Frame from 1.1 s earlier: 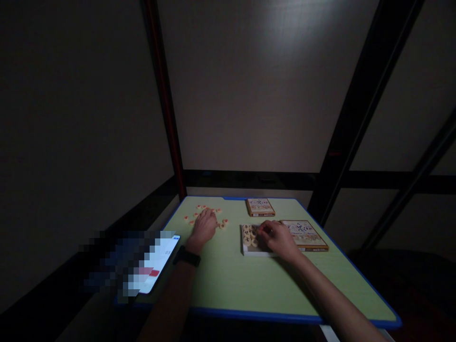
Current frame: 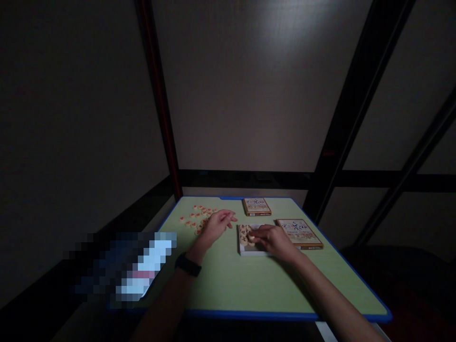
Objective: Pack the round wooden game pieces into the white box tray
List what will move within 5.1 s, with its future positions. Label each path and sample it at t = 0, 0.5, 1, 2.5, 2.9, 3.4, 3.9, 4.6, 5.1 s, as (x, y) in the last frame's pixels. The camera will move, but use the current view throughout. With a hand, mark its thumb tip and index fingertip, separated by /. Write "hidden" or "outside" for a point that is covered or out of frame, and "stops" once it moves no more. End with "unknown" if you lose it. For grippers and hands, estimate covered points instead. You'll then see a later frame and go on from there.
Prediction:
round wooden piece, black character: hidden hidden hidden (219, 224) (223, 221) (246, 229) (255, 232) (252, 234) (251, 234)
round wooden piece, black character: hidden hidden hidden hidden hidden (238, 225) (244, 234) stops
left hand: (236, 215)/(235, 216) (213, 203)/(217, 208) (209, 213)/(211, 217) (220, 228)/(222, 223) (223, 225)/(224, 218) (249, 250)/(247, 229) (246, 242)/(245, 224) (248, 240)/(249, 231) (246, 229)/(242, 237)
right hand: (252, 238)/(246, 236) (256, 243)/(247, 239) (257, 242)/(248, 237) (256, 230)/(253, 233) (255, 230)/(250, 231) (245, 249)/(237, 243) (249, 239)/(247, 232) stops

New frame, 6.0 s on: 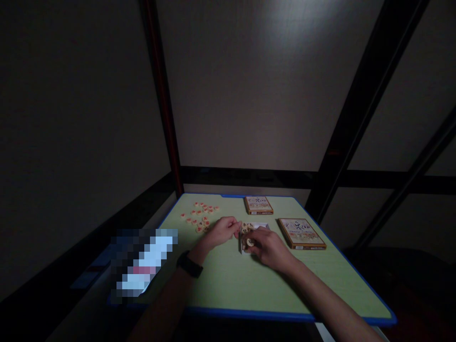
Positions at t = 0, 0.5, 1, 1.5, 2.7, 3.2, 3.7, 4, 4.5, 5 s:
round wooden piece, black character: hidden hidden hidden hidden hidden (247, 229) (250, 234) (250, 235) (252, 243) (253, 245)
left hand: (243, 222)/(237, 232) (243, 225)/(236, 238) (242, 233)/(238, 246) (240, 238)/(238, 250) (200, 223)/(203, 220) (250, 230)/(244, 228) (251, 230)/(244, 230) (253, 237)/(243, 232) (246, 223)/(239, 225) (244, 222)/(238, 224)
right hand: (247, 248)/(243, 243) (240, 255)/(247, 244) (240, 259)/(244, 242) (242, 256)/(243, 244) (258, 225)/(254, 228) (248, 238)/(245, 226) (252, 237)/(245, 231) (250, 239)/(247, 233) (256, 246)/(249, 238) (259, 243)/(254, 237)

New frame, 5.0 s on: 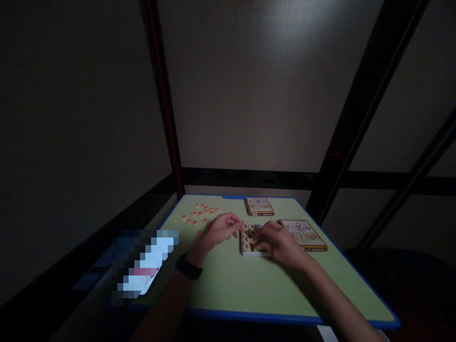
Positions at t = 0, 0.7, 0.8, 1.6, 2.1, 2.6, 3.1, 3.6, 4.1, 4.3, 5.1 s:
white box tray: (256, 240) (256, 240) (256, 240) (256, 240) (256, 240) (256, 240) (256, 240) (258, 240) (255, 247) (249, 252) (249, 253)
round wooden piece, black character: hidden hidden hidden (213, 229) (254, 229) (257, 245) (254, 246) (245, 257) stops
left hand: (245, 223)/(239, 225) (212, 229)/(210, 227) (212, 231)/(210, 228) (213, 232)/(215, 231) (255, 254)/(262, 232) (245, 232)/(234, 233) (245, 239)/(237, 250) (237, 228)/(238, 237) (225, 220)/(224, 225) (201, 207)/(198, 209) (209, 214)/(210, 209)
right hand: (260, 245)/(255, 239) (261, 248)/(253, 250) (260, 248)/(252, 250) (260, 244)/(254, 247) (252, 249)/(244, 245) (257, 253)/(254, 246) (255, 258)/(250, 246) (269, 228)/(267, 220) (265, 237)/(259, 235) (259, 236)/(254, 236) (217, 208)/(212, 211)

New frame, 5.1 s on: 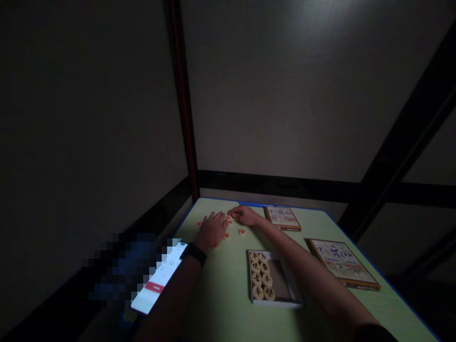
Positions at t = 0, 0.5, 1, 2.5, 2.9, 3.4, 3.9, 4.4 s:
round wooden piece, red character: (229, 216) (234, 214) (234, 221) hidden (249, 222) (275, 240) (275, 243) (274, 249)
left hand: (225, 222)/(225, 215) (217, 225)/(214, 214) (215, 231)/(222, 226) (215, 223)/(220, 217) (249, 215)/(250, 220) (277, 232)/(274, 237) (266, 226)/(266, 233) (259, 239)/(260, 250)
right hand: (233, 216)/(228, 218) (237, 216)/(231, 216) (238, 223)/(234, 227) (226, 223)/(220, 217) (251, 226)/(246, 216) (275, 241)/(270, 232) (280, 249)/(271, 240) (272, 262)/(265, 261)

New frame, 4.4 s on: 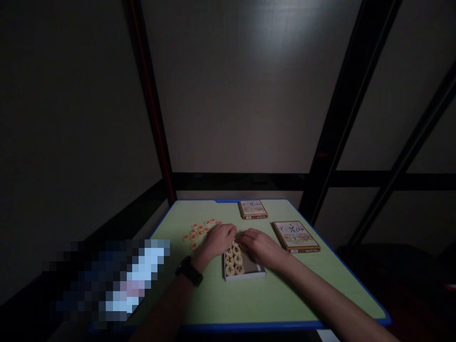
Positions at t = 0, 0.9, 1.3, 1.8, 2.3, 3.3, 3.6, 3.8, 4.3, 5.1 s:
round wooden piece, red character: (244, 234) (243, 242) stops
round wooden piece, red character: hidden hidden hidden hidden hidden hidden hidden (219, 220) (243, 222) (246, 221)
left hand: (233, 229)/(235, 238) (234, 233)/(236, 243) (235, 232)/(236, 242) (231, 226)/(234, 235) (188, 224)/(189, 227) (214, 219)/(218, 218) (215, 222)/(220, 223) (216, 222)/(220, 223) (241, 223)/(242, 222) (245, 224)/(239, 218)
right hand: (244, 246)/(239, 247) (248, 246)/(241, 243) (245, 246)/(240, 241) (246, 246)/(239, 238) (247, 230)/(246, 231) (248, 229)/(248, 233) (248, 229)/(248, 234) (248, 229)/(249, 234) (245, 224)/(241, 214) (249, 225)/(244, 214)

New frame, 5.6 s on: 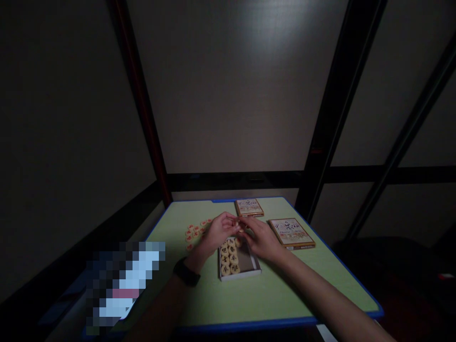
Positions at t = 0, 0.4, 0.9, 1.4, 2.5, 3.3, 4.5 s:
round wooden piece, red character: (241, 226) (245, 237) (240, 243) stops
round wooden piece, red character: (234, 224) (232, 225) (234, 231) (236, 231) (239, 231) (245, 240) (245, 247)
left hand: (243, 228)/(236, 222) (236, 226)/(231, 223) (237, 234)/(237, 231) (236, 235)/(238, 231) (242, 240)/(243, 232) (235, 241)/(239, 228) (191, 213)/(196, 209)
right hand: (241, 232)/(234, 221) (246, 241)/(246, 239) (246, 249)/(248, 247) (247, 242)/(247, 243) (248, 239)/(232, 232) (247, 242)/(248, 241) (245, 247)/(244, 245)

